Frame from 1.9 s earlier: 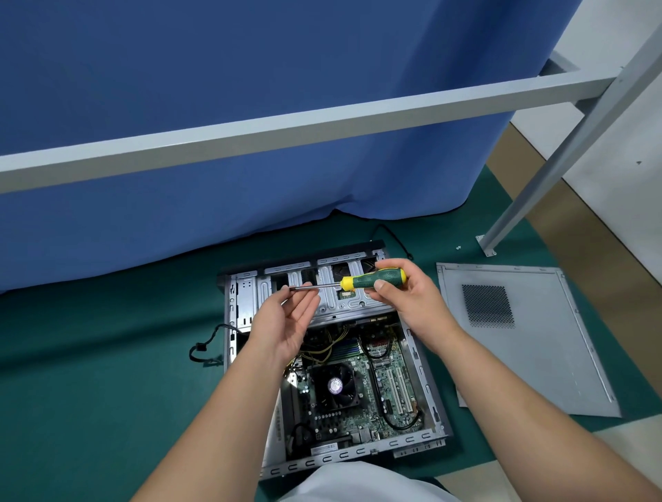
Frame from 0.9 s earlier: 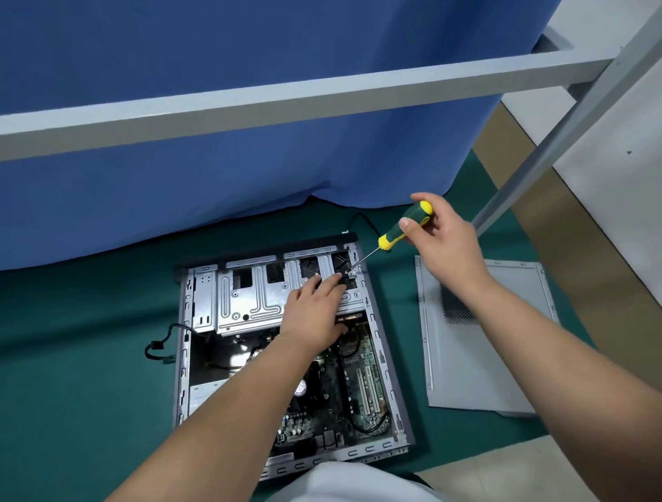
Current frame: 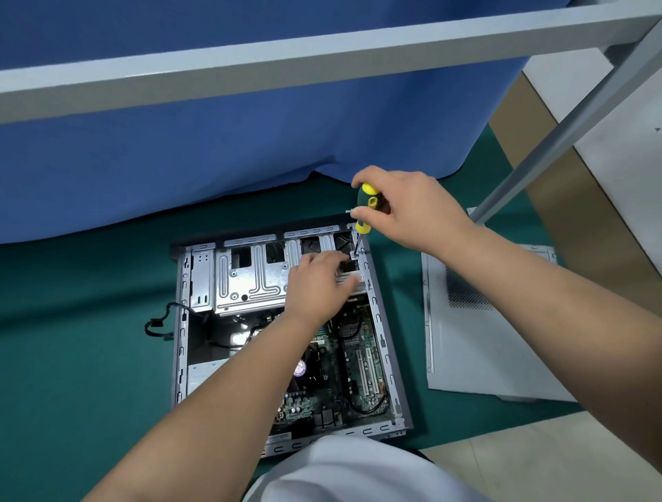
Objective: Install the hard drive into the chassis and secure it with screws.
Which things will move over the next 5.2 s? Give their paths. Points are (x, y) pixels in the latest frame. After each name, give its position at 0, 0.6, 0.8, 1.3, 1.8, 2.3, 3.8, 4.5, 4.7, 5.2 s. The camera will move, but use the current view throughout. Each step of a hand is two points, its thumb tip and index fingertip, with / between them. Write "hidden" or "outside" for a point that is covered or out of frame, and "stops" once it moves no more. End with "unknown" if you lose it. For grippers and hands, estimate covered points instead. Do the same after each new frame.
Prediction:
green and yellow screwdriver: (363, 224) (368, 220) (366, 220) (371, 223) (372, 226) (372, 230) (413, 290) (403, 295) (402, 296) (383, 314)
black power cable: (163, 318) (163, 318) (163, 318) (163, 318) (163, 318) (163, 318) (163, 318) (163, 318) (163, 318) (183, 301)
left hand: (356, 272)/(346, 252) (364, 242)/(367, 236) (369, 240)/(362, 232) (371, 239)/(361, 234) (364, 240)/(351, 242) (369, 241)/(360, 240) (318, 265)/(309, 238) (310, 279)/(298, 247) (309, 281)/(300, 249) (188, 314)/(174, 315)
right hand: (352, 209)/(365, 189) (351, 196)/(380, 194) (339, 204)/(382, 193) (341, 211)/(377, 201) (349, 219)/(370, 201) (350, 220)/(377, 200) (401, 303)/(413, 308) (397, 310)/(412, 304) (398, 311)/(413, 307) (337, 279)/(341, 269)

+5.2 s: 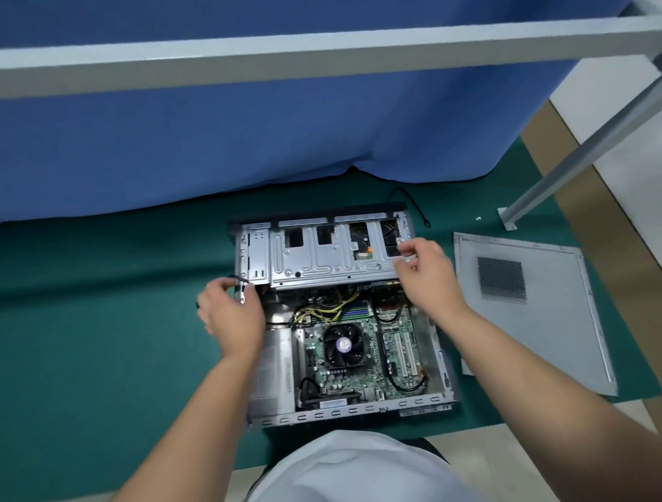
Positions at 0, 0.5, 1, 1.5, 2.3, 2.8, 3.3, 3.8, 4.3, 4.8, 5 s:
green and yellow screwdriver: (436, 276) (436, 260) stops
black power cable: (234, 277) (225, 264) (290, 289) (343, 288) (385, 337) (389, 373) (394, 390) (371, 347) (380, 350) (411, 312) (411, 310)
left hand: (247, 286)/(233, 286) (246, 281)/(240, 275) (292, 318)/(293, 312) (308, 324)/(323, 308) (324, 364)/(335, 357) (308, 369)/(321, 368) (363, 340)/(367, 333) (369, 308)/(372, 306) (377, 313)/(381, 312) (395, 296)/(404, 298) (395, 293)/(401, 293)
right hand: (391, 259)/(393, 250) (306, 281)/(304, 281) (282, 237)/(280, 237) (379, 217)/(369, 220) (430, 269)/(418, 278) (423, 311)/(416, 295) (401, 317)/(397, 304) (386, 314)/(386, 307) (394, 317)/(390, 305) (412, 297)/(409, 292) (411, 292)/(407, 290)

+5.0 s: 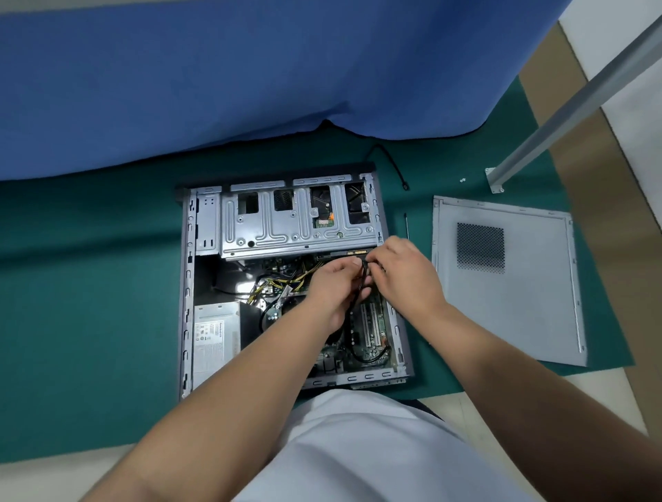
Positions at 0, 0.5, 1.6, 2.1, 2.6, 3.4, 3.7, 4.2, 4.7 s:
black power cable: (359, 287) (361, 281) (361, 278) (362, 274) (358, 286) (358, 286) (321, 351) (320, 359) (331, 340)
left hand: (358, 264)/(364, 264) (358, 264)/(363, 262) (357, 262)/(362, 261) (348, 264)/(342, 253) (352, 260)/(335, 226) (324, 258)/(324, 240) (272, 305)/(274, 285) (285, 286)/(276, 286) (274, 292)/(271, 291)
right hand: (374, 264)/(371, 261) (374, 262)/(372, 262) (374, 261)/(372, 261) (374, 262)/(372, 260) (371, 262)/(384, 224) (370, 270)/(364, 243) (343, 336)/(345, 336) (344, 338)/(343, 341) (362, 332)/(358, 341)

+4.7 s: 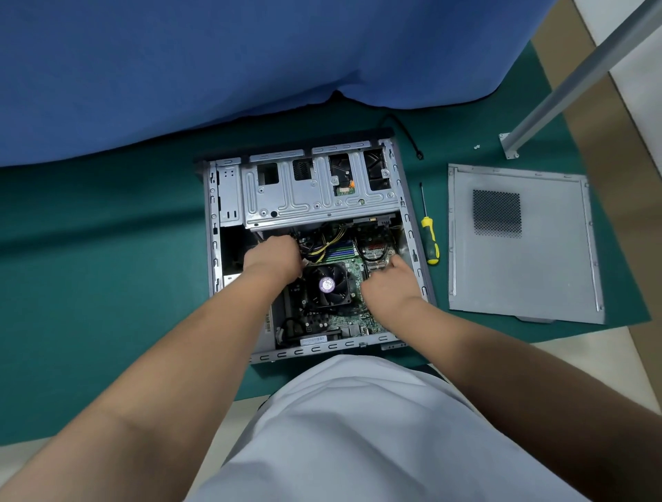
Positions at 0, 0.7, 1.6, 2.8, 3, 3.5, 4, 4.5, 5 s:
black power cable: (360, 302) (357, 301) (366, 286) stops
black SATA data cable with white label: (393, 117) (393, 117) hidden (431, 98) (450, 70) (370, 106) (361, 154) (361, 176) (363, 157)
left hand: (296, 262)/(293, 262) (324, 290)/(330, 261) (333, 193)/(342, 185) (339, 147)/(330, 139) (346, 148)/(338, 132) (354, 190)/(364, 185) (332, 234)/(341, 230) (334, 243)/(341, 240) (356, 254)/(359, 250)
right hand: (386, 297)/(383, 305) (392, 300)/(376, 290) (390, 230)/(381, 227) (439, 152)/(440, 153) (460, 137)/(462, 138) (390, 179)/(397, 178) (367, 138)/(342, 158) (359, 162)/(344, 165) (362, 168)/(351, 172)

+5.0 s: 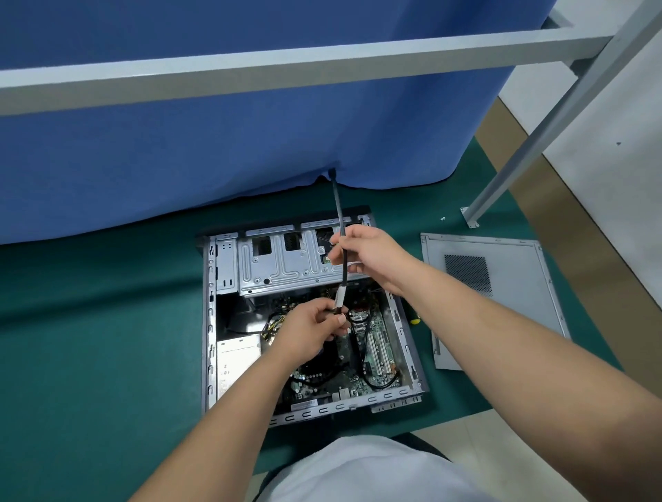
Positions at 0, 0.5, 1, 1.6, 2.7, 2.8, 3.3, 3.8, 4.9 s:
black SATA data cable with white label: (342, 233) (322, 254) (353, 253) (347, 243) (344, 242) (347, 244) (348, 245) (351, 243) (350, 256)
left hand: (341, 318)/(343, 314) (347, 313)/(347, 311) (358, 309)/(356, 305) (349, 307)/(351, 303) (348, 305)/(349, 302) (350, 306)/(350, 305) (348, 306)/(350, 306) (349, 307)/(352, 308) (299, 270)/(298, 246)
right hand: (342, 242)/(333, 245) (339, 256)/(318, 239) (333, 254)/(323, 229) (331, 255)/(321, 231) (330, 256)/(322, 232) (330, 256)/(322, 232) (331, 256)/(323, 233) (330, 256)/(324, 234) (339, 250)/(326, 240)

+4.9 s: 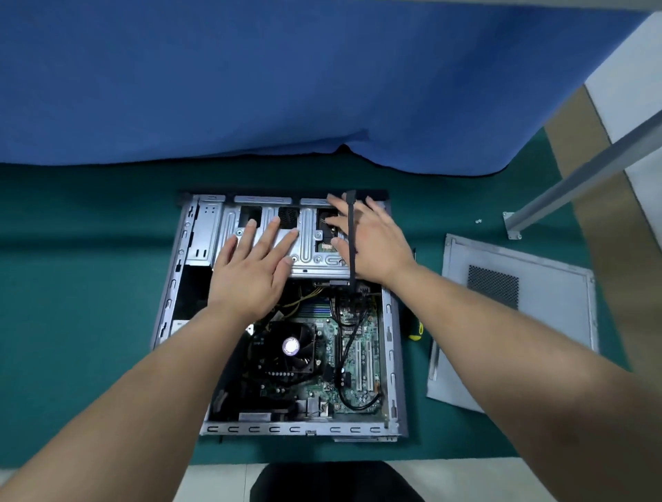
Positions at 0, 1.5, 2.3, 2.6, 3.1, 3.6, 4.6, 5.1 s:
black SATA data cable with white label: (352, 248) (348, 296) (348, 307) (349, 303) (352, 309) stops
left hand: (285, 255)/(290, 225) (342, 322)/(338, 323) (345, 298)/(346, 300) (347, 298)/(348, 297) (353, 296)/(356, 296) (352, 295)/(355, 295) (351, 292)/(357, 298) (349, 286)/(358, 308)
right hand: (339, 239)/(327, 223) (350, 285)/(346, 279) (367, 261)/(356, 253) (365, 244)/(375, 210) stops

